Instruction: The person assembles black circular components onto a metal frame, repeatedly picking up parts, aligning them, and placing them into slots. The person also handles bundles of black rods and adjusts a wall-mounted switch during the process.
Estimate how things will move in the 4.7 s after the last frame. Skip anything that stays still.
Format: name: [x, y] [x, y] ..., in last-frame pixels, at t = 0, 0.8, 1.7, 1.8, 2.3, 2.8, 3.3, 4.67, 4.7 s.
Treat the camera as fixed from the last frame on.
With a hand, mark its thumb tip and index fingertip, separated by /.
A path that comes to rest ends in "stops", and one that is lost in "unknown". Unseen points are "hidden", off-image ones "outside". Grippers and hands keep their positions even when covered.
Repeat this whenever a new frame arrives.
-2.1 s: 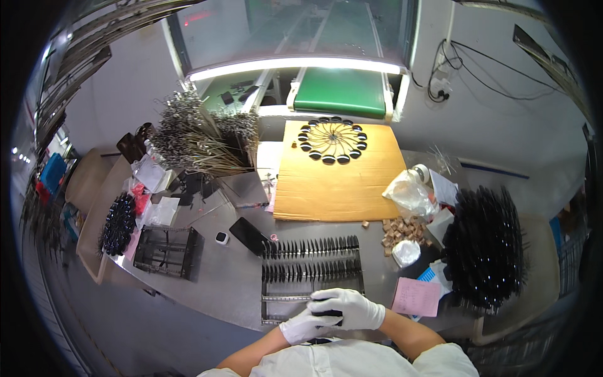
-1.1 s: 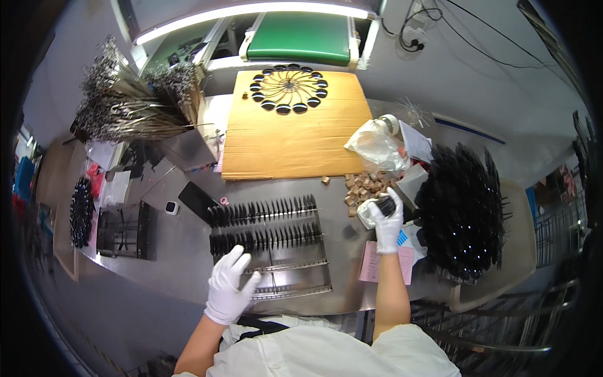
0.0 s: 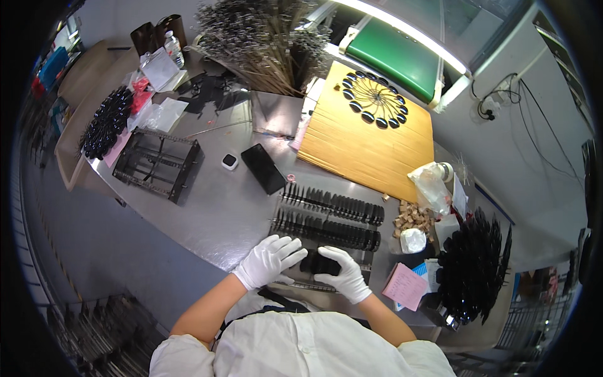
stack of dark lenses: [321, 263] [341, 263] [320, 256] stops
thin metal rod: hidden hidden [227, 91] [214, 130] [193, 232] [263, 238] [296, 244] hidden hidden
left hand: [288, 275]/[300, 250] [320, 286]/[339, 265] [190, 82]/[202, 78] [103, 142]/[117, 142] [210, 226]/[215, 227] [258, 234]/[261, 237] [256, 246]/[253, 229] [382, 265]/[389, 257] [384, 266]/[389, 258]
right hand: [316, 277]/[321, 250] [346, 286]/[351, 254] [361, 280]/[361, 259] [365, 284]/[366, 258] [282, 273]/[268, 242] [294, 276]/[280, 246] [355, 255]/[359, 235] [433, 210]/[439, 197] [439, 223]/[445, 209]

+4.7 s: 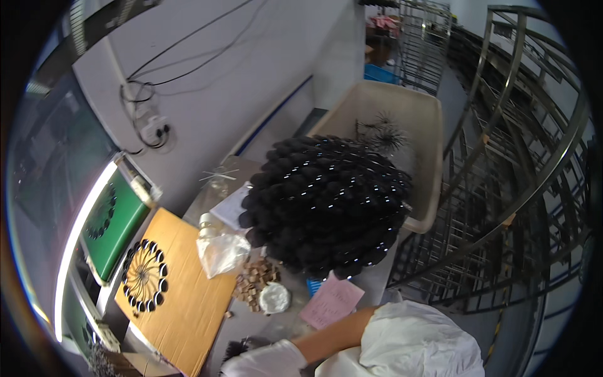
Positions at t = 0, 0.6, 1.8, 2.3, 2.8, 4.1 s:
large beige plastic bin: [384, 143] [384, 143] [388, 145] [385, 141] [391, 98] hidden
left hand: [286, 358]/[279, 350] [427, 300]/[429, 285] [415, 253]/[410, 249] [422, 219]/[416, 220] [370, 181]/[359, 178] [368, 215]/[353, 219]
right hand: [220, 368]/[205, 360] [484, 218]/[489, 212] [416, 236]/[408, 247] [424, 205]/[420, 215] [423, 173]/[424, 179] [156, 141]/[149, 133]

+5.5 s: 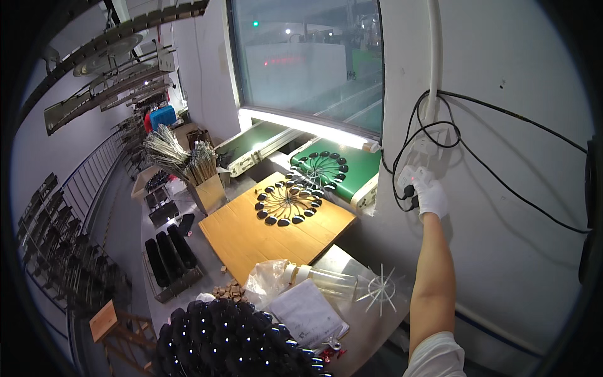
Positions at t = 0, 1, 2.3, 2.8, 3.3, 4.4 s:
right hand: [413, 180]/[427, 184] [412, 180]/[427, 184] [424, 206]/[432, 212] outside/[443, 373] outside [426, 183]/[432, 175]

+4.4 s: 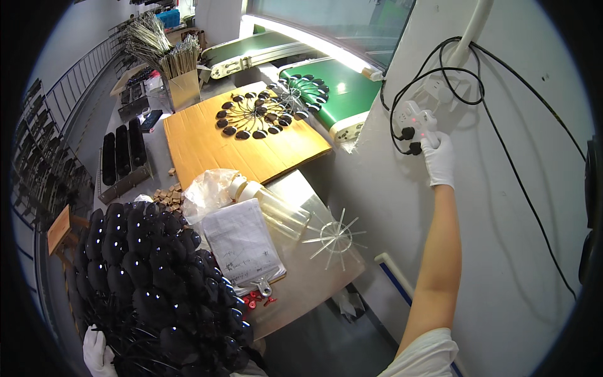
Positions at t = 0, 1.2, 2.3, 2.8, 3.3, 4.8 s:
left hand: [103, 348]/[101, 330] [67, 339]/[58, 318] unknown
right hand: [422, 137]/[432, 133] [247, 329]/[237, 311] [101, 335]/[111, 337] [73, 273]/[69, 276] [97, 149]/[105, 142] [148, 82]/[151, 82]

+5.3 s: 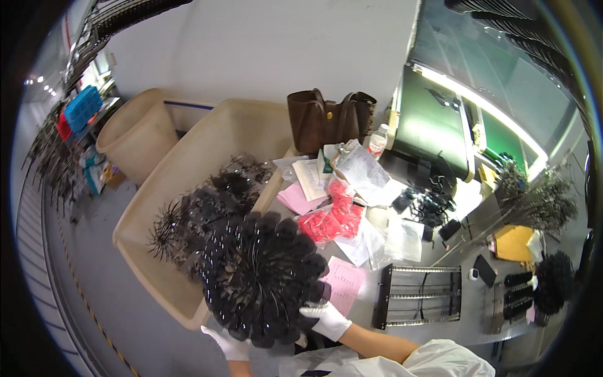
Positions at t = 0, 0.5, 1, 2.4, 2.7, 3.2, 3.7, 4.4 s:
bunch of black rectangular molded parts: [429, 203] [429, 203] [426, 204] [427, 212] [422, 205] [410, 210] [424, 155] [406, 215]
left hand: [203, 326]/[224, 302] [218, 305]/[230, 293] [295, 324]/[285, 320] [377, 245]/[365, 224] [373, 264]/[368, 248] [357, 295]/[356, 287] [336, 313]/[334, 307] [435, 343]/[418, 326]
right hand: [302, 309]/[297, 295] [326, 319]/[327, 313] [436, 223]/[443, 209] [448, 205]/[448, 204] [438, 198]/[438, 195] [411, 204]/[413, 202] [435, 163]/[434, 152] [479, 292]/[480, 281]

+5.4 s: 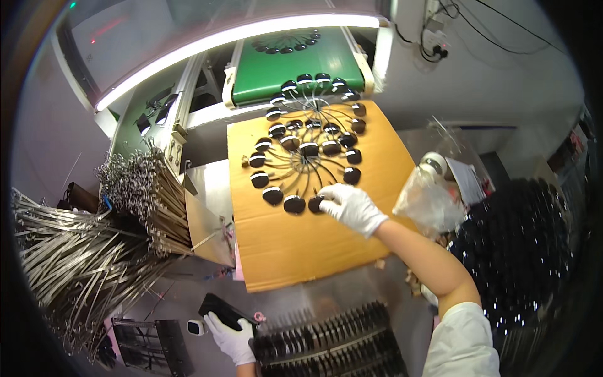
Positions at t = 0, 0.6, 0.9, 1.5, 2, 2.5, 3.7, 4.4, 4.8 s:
spoked wheel of black lenses: [316, 109] [331, 114] [362, 199] hidden hidden hidden hidden hidden hidden
spoked wheel of black lenses: [305, 161] [305, 161] [305, 161] [305, 161] [305, 161] [310, 180] hidden hidden outside
left hand: [241, 321]/[208, 312] [239, 319]/[208, 309] [265, 330]/[244, 296] unknown
right hand: [321, 204]/[322, 192] [342, 140]/[343, 145] [387, 257]/[387, 229] unknown

